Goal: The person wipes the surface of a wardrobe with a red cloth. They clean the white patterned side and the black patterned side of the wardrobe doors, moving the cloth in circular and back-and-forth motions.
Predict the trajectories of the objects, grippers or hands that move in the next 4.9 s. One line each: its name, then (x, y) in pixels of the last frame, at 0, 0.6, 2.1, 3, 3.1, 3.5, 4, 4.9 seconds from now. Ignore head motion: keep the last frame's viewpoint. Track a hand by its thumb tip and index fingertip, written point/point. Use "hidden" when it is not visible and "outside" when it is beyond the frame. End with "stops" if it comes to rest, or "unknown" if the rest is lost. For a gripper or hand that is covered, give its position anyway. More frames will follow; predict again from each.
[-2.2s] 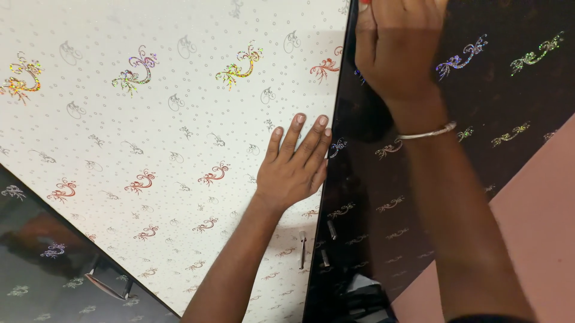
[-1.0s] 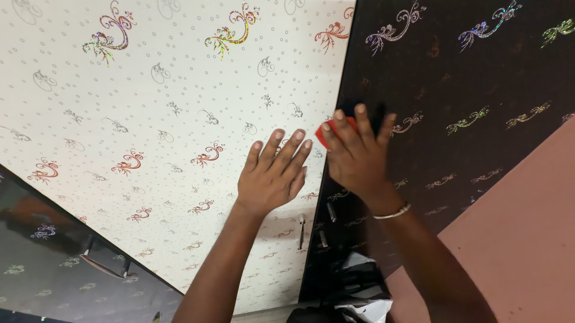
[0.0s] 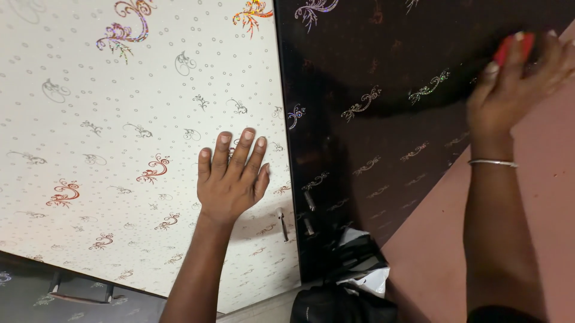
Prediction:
red cloth: (514, 48) (542, 57) (479, 64) (340, 74) (316, 114) (307, 193) (361, 30) (295, 184)
right hand: (496, 69)/(516, 36) (522, 88)/(547, 57) (463, 72)/(488, 51) (335, 106)/(328, 86) (310, 140)/(297, 126) (293, 214)/(292, 213) (362, 64)/(347, 46) (295, 195)/(300, 197)

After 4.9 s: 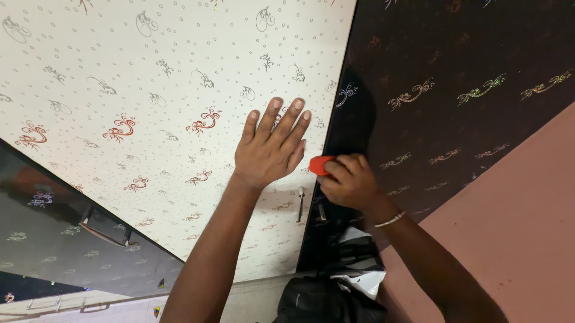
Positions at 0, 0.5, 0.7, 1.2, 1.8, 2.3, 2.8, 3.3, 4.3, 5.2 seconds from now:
red cloth: (323, 165) (444, 92) (415, 108) (477, 129) (482, 109) (539, 104) outside (528, 134) (482, 157) (466, 142)
right hand: (321, 176)/(326, 178) (430, 116)/(427, 108) (406, 128)/(406, 122) (469, 137)/(485, 127) (481, 130)/(489, 105) (530, 117)/(551, 92) outside (519, 148)/(526, 138) (481, 148)/(488, 150) (447, 150)/(471, 136)

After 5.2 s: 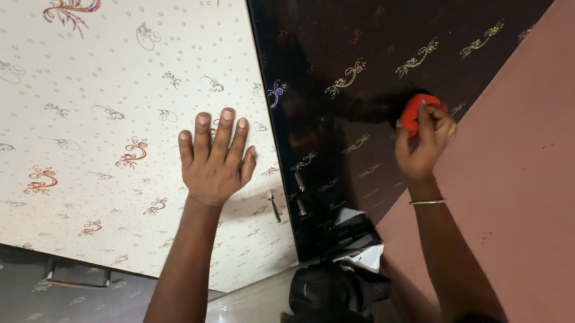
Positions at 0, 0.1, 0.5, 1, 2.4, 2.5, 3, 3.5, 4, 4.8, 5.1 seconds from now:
red cloth: (419, 112) (417, 113) (450, 78) (461, 67) (458, 109) (453, 113) (339, 156) (305, 171) (290, 191) (292, 250) (268, 295)
left hand: (249, 144)/(242, 116) (249, 144)/(242, 116) (249, 144)/(243, 116) (249, 144)/(244, 116) (248, 144)/(243, 116) (247, 143)/(242, 115) (248, 143)/(244, 116) (246, 146)/(242, 117) (253, 217)/(244, 190) (226, 284)/(217, 260) outside/(167, 316)
right hand: (402, 124)/(421, 105) (396, 130)/(416, 107) (433, 90)/(469, 68) (434, 76)/(479, 61) (443, 117)/(469, 101) (439, 117)/(464, 104) (323, 170)/(342, 150) (310, 172)/(306, 159) (298, 196)/(286, 187) (290, 239)/(288, 229) (264, 282)/(259, 272)

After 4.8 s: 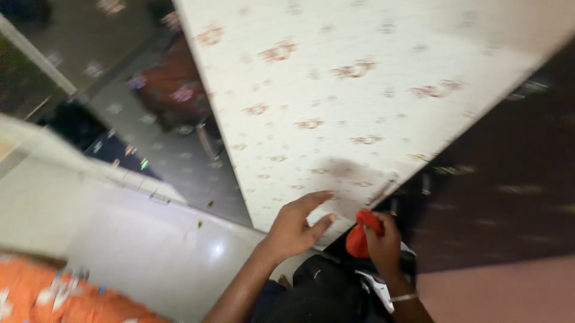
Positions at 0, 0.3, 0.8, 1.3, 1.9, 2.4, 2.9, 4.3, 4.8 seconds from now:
red cloth: (363, 234) (319, 253) (236, 247) (110, 243) (112, 152) (81, 117) (51, 119) (29, 123) (28, 124)
left hand: (332, 218)/(329, 195) (280, 230)/(279, 208) (190, 280)/(184, 273) (107, 274)/(108, 274) (41, 135)/(35, 135) (43, 109)/(28, 102) (57, 110)/(44, 103) (50, 119)/(51, 114) (45, 120)/(47, 109)
right hand: (367, 225)/(371, 216) (322, 241)/(322, 230) (233, 240)/(231, 231) (114, 238)/(109, 229) (111, 147)/(112, 141) (83, 116)/(88, 111) (55, 115)/(64, 112) (33, 118)/(43, 115) (32, 119)/(42, 116)

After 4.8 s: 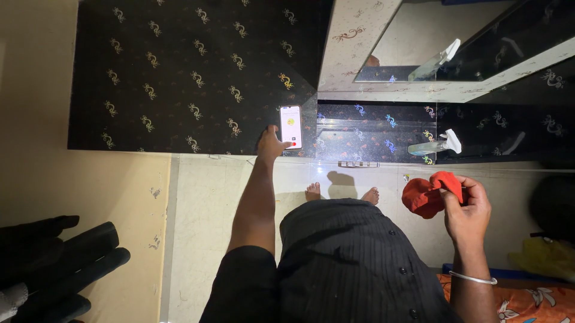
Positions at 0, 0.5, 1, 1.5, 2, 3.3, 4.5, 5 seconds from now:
red cloth: (431, 195) (434, 201) (443, 213) (513, 250) outside outside hidden hidden
left hand: (292, 145)/(274, 128) (294, 143)/(273, 127) (361, 174)/(354, 167) (527, 256)/(524, 247) outside outside outside outside
right hand: (445, 189)/(454, 179) (449, 196)/(458, 188) (455, 209)/(462, 198) (523, 248)/(530, 233) (557, 265)/(566, 252) outside unknown

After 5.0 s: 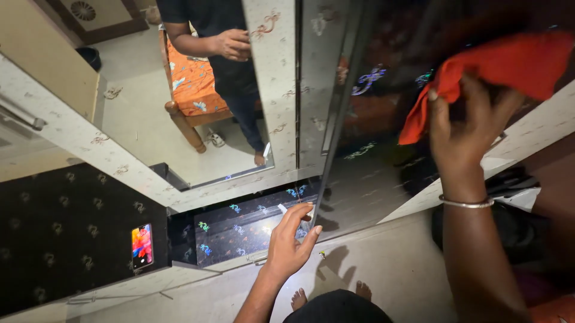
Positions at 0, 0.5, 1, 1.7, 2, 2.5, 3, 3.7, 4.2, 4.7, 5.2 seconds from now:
red cloth: (490, 74) (476, 90) (521, 102) (566, 90) outside outside outside outside outside outside outside
left hand: (318, 228)/(310, 207) (369, 202)/(353, 175) (395, 194)/(374, 165) (422, 173)/(408, 148) (437, 151)/(431, 126) (439, 167)/(420, 156) (499, 172)/(485, 159) (453, 220)/(431, 217) (466, 206)/(443, 199) (502, 193)/(480, 185) (517, 195)/(495, 183)
right hand: (429, 100)/(454, 77) (450, 113)/(449, 91) (506, 116)/(511, 101) (537, 100)/(536, 92) outside outside outside outside outside outside outside

